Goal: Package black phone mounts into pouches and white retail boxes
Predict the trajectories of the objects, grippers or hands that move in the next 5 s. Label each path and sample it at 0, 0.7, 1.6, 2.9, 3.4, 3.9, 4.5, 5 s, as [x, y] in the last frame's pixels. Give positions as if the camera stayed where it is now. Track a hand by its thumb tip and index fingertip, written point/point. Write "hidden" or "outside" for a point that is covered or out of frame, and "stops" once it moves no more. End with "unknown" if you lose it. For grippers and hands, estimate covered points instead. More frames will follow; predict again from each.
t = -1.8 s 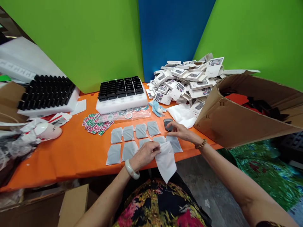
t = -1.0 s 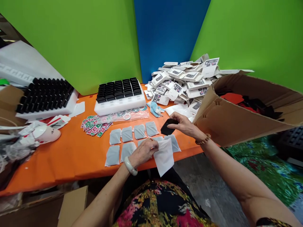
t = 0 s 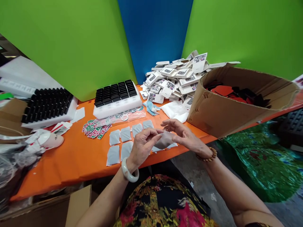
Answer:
translucent white pouch: [164, 140] [161, 143] [161, 123] [160, 127] stops
left hand: [161, 135]/[160, 139] [159, 146]/[157, 142] [147, 138]/[145, 138] [72, 150]/[71, 149] [86, 124]/[80, 126] [93, 134]/[87, 130] [93, 135]/[90, 130] [91, 139]/[89, 135]
right hand: [167, 139]/[163, 126] [158, 129]/[160, 132] [159, 119]/[161, 116] [119, 133]/[122, 131] unknown

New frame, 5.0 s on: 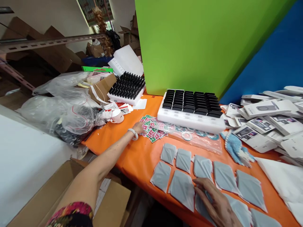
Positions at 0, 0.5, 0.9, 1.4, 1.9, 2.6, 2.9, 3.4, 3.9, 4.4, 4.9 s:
bunch of pink and green packets: hidden hidden hidden [150, 131] [191, 173] [221, 200] [209, 189] [230, 217] [231, 204] [226, 199] [217, 193]
pink and green packet: hidden hidden hidden hidden hidden hidden [230, 201] [266, 194] [252, 186] stops
pink and green packet: hidden hidden hidden hidden hidden hidden hidden hidden hidden [238, 201] [235, 180]
left hand: [145, 134]/[145, 128] [148, 130]/[146, 127] [150, 135]/[154, 133] [151, 134]/[154, 131] [198, 179]/[190, 165] [224, 200]/[218, 192] [215, 192]/[209, 185] [244, 224]/[232, 210] [244, 210]/[230, 198] [242, 207]/[227, 193] [230, 200]/[216, 189]
right hand: [197, 191]/[193, 184] [196, 185]/[192, 180] [203, 192]/[199, 189] [212, 200]/[207, 195] [217, 187]/[208, 181] [250, 226]/[233, 209] [257, 218]/[241, 204] [270, 187]/[269, 188] [255, 178]/[252, 177] [245, 200]/[240, 195] [239, 175]/[238, 176]

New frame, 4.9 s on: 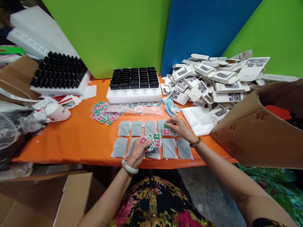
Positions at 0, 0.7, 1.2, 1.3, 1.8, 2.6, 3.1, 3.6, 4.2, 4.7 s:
bunch of pink and green packets: [151, 141] [143, 144] [135, 145] [135, 146] [126, 147] [118, 149] [113, 154] [114, 158] [108, 172] [115, 169]
pink and green packet: hidden [156, 133] [151, 130] stops
pink and green packet: hidden hidden hidden hidden hidden [130, 138] [124, 131] stops
left hand: [155, 141]/[152, 139] [149, 141]/[146, 140] [141, 143]/[138, 140] [140, 144]/[137, 139] [131, 143]/[129, 142] [123, 145]/[122, 143] [118, 150]/[118, 148] [117, 155]/[119, 150] [111, 169]/[111, 166] [118, 166]/[119, 162]
right hand: [165, 124]/[166, 126] [153, 131]/[154, 129] [147, 128]/[147, 127] [141, 133]/[143, 134] [137, 129]/[142, 130] [128, 135]/[130, 135] [123, 127]/[122, 125] [117, 149]/[124, 151] [120, 144]/[122, 146] [116, 158]/[122, 160]

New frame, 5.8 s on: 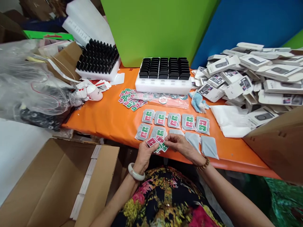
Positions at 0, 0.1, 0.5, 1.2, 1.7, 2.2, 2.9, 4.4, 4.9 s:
bunch of pink and green packets: [156, 144] [157, 143] [164, 145] [167, 146] hidden hidden hidden hidden hidden
pink and green packet: [162, 143] [163, 144] [180, 136] [176, 138] stops
pink and green packet: hidden hidden hidden hidden [172, 149] [188, 150] [212, 144] [210, 146] [210, 146]
left hand: [161, 143]/[159, 140] [162, 142]/[159, 140] [169, 143]/[166, 141] [171, 143]/[168, 142] [180, 147]/[174, 147] [194, 146]/[187, 150] [174, 135]/[168, 137] unknown
right hand: [163, 142]/[165, 145] [166, 142]/[168, 144] [183, 135]/[184, 135] [177, 137]/[177, 138] [196, 137]/[197, 134] [197, 143]/[196, 140] [215, 142]/[215, 139] [235, 144]/[230, 143] [235, 144]/[229, 143]

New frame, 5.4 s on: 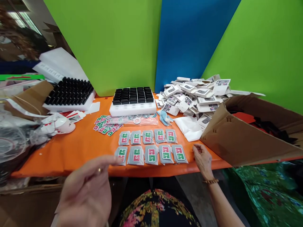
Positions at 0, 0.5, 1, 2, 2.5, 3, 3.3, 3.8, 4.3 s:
right hand: [193, 146]/[193, 146] [193, 143]/[193, 142] [143, 128]/[141, 126] [141, 118]/[139, 119] [140, 120]/[139, 120] [140, 120]/[139, 120] [141, 123]/[139, 122] [139, 120]/[138, 120] [138, 120]/[137, 119]

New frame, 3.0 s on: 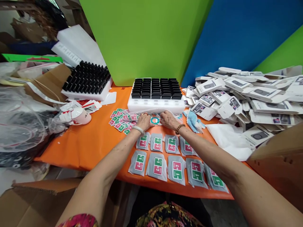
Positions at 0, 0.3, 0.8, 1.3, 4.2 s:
teal ring sticker: [155, 120] [156, 123] [156, 123] hidden [147, 123]
left hand: [154, 125]/[151, 119] [154, 126]/[155, 123] [160, 127]/[158, 123] [148, 119]/[150, 121] [150, 121]/[146, 122]
right hand: [162, 119]/[160, 118] [162, 123]/[161, 121] [160, 119]/[160, 118] [159, 119]/[158, 117] [167, 127]/[163, 120]

